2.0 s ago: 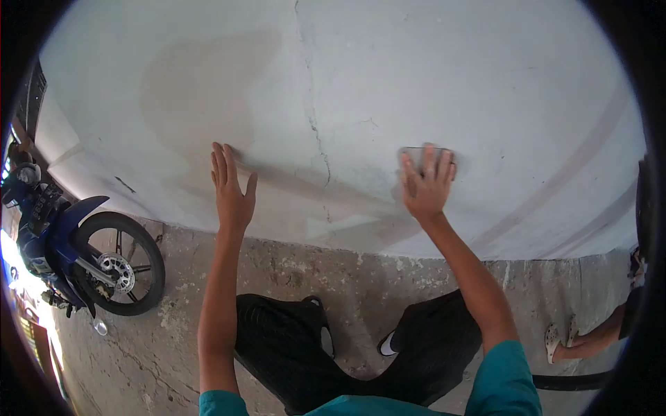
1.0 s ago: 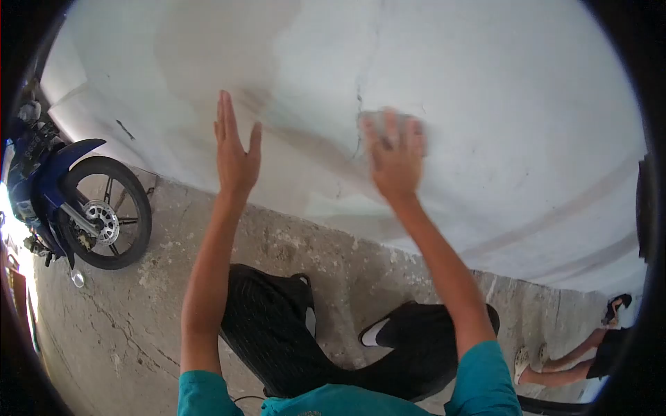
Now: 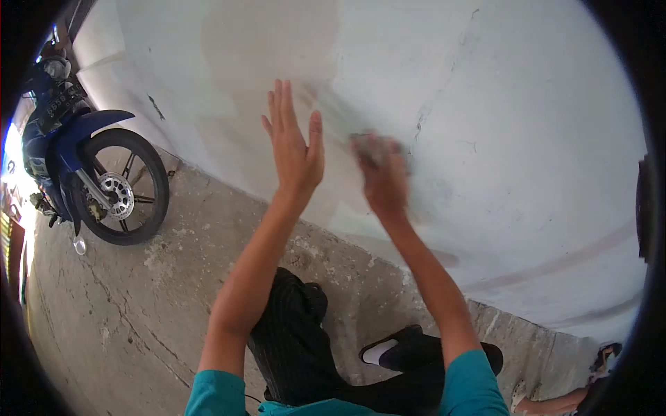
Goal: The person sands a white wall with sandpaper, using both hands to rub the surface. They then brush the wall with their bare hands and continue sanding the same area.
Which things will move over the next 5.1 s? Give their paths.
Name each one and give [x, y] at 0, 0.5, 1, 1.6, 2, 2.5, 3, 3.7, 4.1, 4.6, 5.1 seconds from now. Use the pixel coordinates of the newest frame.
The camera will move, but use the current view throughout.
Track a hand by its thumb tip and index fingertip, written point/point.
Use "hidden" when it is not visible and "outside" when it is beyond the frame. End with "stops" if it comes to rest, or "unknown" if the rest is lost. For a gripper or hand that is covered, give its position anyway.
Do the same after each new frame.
dark gray sandpaper pad: [377, 151] [392, 238] [335, 159] [425, 200] [341, 196] [437, 153] [436, 237] [428, 243] [356, 162] [395, 192] [349, 216]
left hand: [319, 114]/[289, 84] [324, 123]/[300, 93] [320, 115]/[295, 90] [320, 116]/[304, 91] [310, 117]/[297, 92] [315, 117]/[301, 91] [315, 125]/[302, 95] [312, 135]/[299, 103] [309, 129]/[300, 103] [299, 120]/[292, 95] [295, 112]/[299, 102]
right hand: [372, 170]/[358, 147] [383, 245]/[372, 231] [325, 175]/[313, 154] [414, 205]/[409, 183] [333, 207]/[320, 189] [408, 167]/[416, 142] [422, 240]/[423, 225] [415, 246]/[417, 232] [348, 177]/[347, 154] [370, 194]/[383, 176] [341, 224]/[329, 207]

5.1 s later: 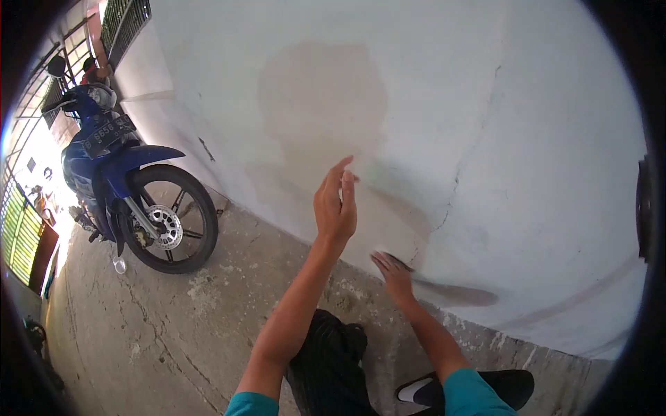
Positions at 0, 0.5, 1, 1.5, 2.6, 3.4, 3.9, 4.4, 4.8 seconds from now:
dark gray sandpaper pad: [393, 261] [367, 191] [422, 242] [364, 234] [423, 249] [419, 272] [341, 202] [410, 255] [352, 205]
left hand: [347, 172]/[349, 161] [346, 171]/[354, 156] [341, 166]/[347, 152] [339, 169]/[341, 155] [321, 171]/[307, 149] [294, 175]/[289, 159] [304, 168]/[300, 152] [297, 169]/[301, 156] [310, 167]/[314, 152]
right hand: [386, 268]/[375, 253] [353, 206]/[347, 184] [409, 248]/[407, 232] [357, 244]/[347, 224] [410, 254]/[409, 238] [409, 279]/[403, 263] [339, 213]/[327, 192] [399, 262]/[398, 246] [343, 217]/[334, 197]

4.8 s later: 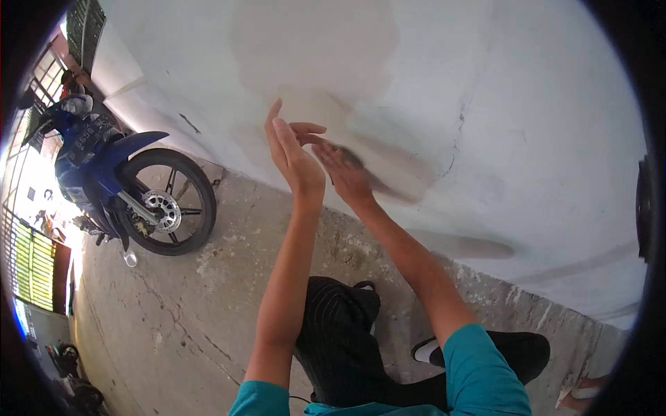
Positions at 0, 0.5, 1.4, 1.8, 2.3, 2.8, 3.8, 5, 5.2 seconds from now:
dark gray sandpaper pad: [343, 156] [445, 233] [540, 269] [540, 260] [529, 244] [564, 258] [525, 241] [556, 217] [577, 204]
left hand: [276, 120]/[284, 103] [295, 121]/[301, 105] [304, 131]/[305, 112] [313, 132]/[318, 111] [310, 135]/[319, 112] [302, 136]/[314, 112] [323, 133]/[332, 109] [309, 130]/[319, 110] [314, 125]/[324, 106]
right hand: [336, 171]/[322, 149] [437, 238]/[428, 223] [552, 272]/[549, 266] [549, 262]/[546, 255] [511, 237]/[529, 231] [564, 250]/[576, 255] [511, 235]/[535, 230] [533, 210]/[555, 197] [549, 196]/[571, 180]

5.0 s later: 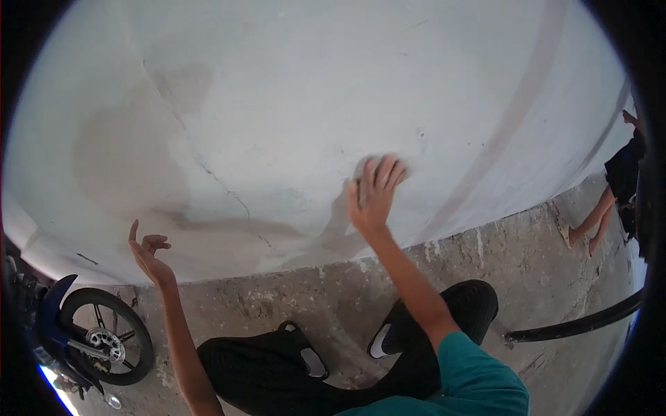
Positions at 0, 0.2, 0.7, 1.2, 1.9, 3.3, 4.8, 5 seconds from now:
dark gray sandpaper pad: [378, 176] [382, 152] [306, 213] [247, 280] [161, 236] [139, 217] [194, 256] [154, 232]
left hand: [132, 241]/[139, 219] [131, 238]/[139, 216] [127, 245]/[136, 223] [138, 256]/[142, 248] [181, 254]/[146, 222] [156, 207]/[125, 216] [164, 246]/[166, 246] [154, 230]/[143, 232]
right hand: [349, 186]/[364, 161] [347, 167]/[358, 138] [298, 231]/[285, 216] [249, 280]/[239, 268] [175, 219]/[160, 236] [321, 285]/[326, 277] [331, 289]/[333, 284] [330, 290]/[332, 285]

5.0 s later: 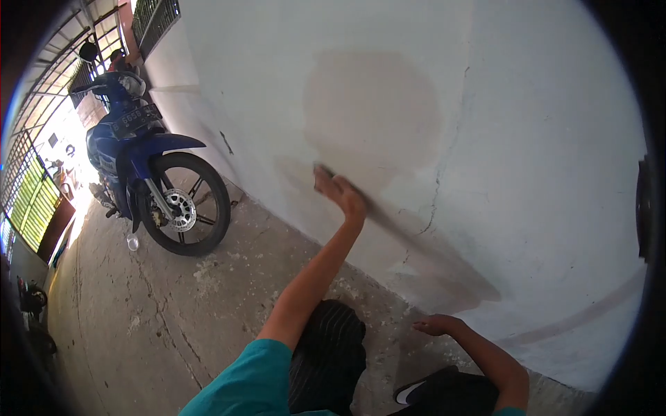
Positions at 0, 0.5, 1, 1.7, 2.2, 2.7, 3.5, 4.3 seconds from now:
dark gray sandpaper pad: [330, 178] [330, 207] [333, 213] [334, 214] [328, 182] [353, 184] [318, 178] [318, 198]
left hand: [333, 177]/[318, 170] [333, 199]/[322, 200] [326, 197]/[317, 199] [325, 201]/[322, 204] [337, 178]/[319, 174] [371, 186]/[346, 167] [329, 175]/[311, 169] [316, 190]/[306, 188]
right hand: [414, 329]/[415, 326] [411, 333]/[411, 329] [415, 330]/[416, 328] [420, 331]/[419, 327] [420, 331]/[419, 328] [420, 331]/[421, 328] [425, 332]/[426, 328] [428, 334]/[429, 331]

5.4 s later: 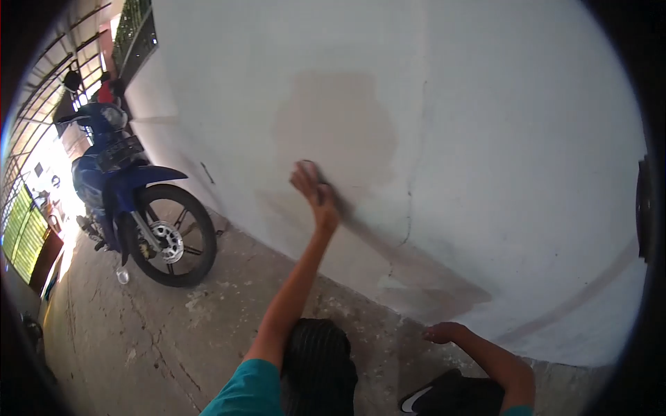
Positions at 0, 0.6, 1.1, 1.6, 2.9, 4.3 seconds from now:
dark gray sandpaper pad: [312, 181] [325, 164] [293, 211] [285, 193] [296, 209] [312, 229]
left hand: [323, 186]/[304, 169] [336, 161]/[315, 143] [297, 200]/[284, 199] [290, 185]/[275, 184] [301, 203]/[288, 202] [310, 218]/[304, 222]

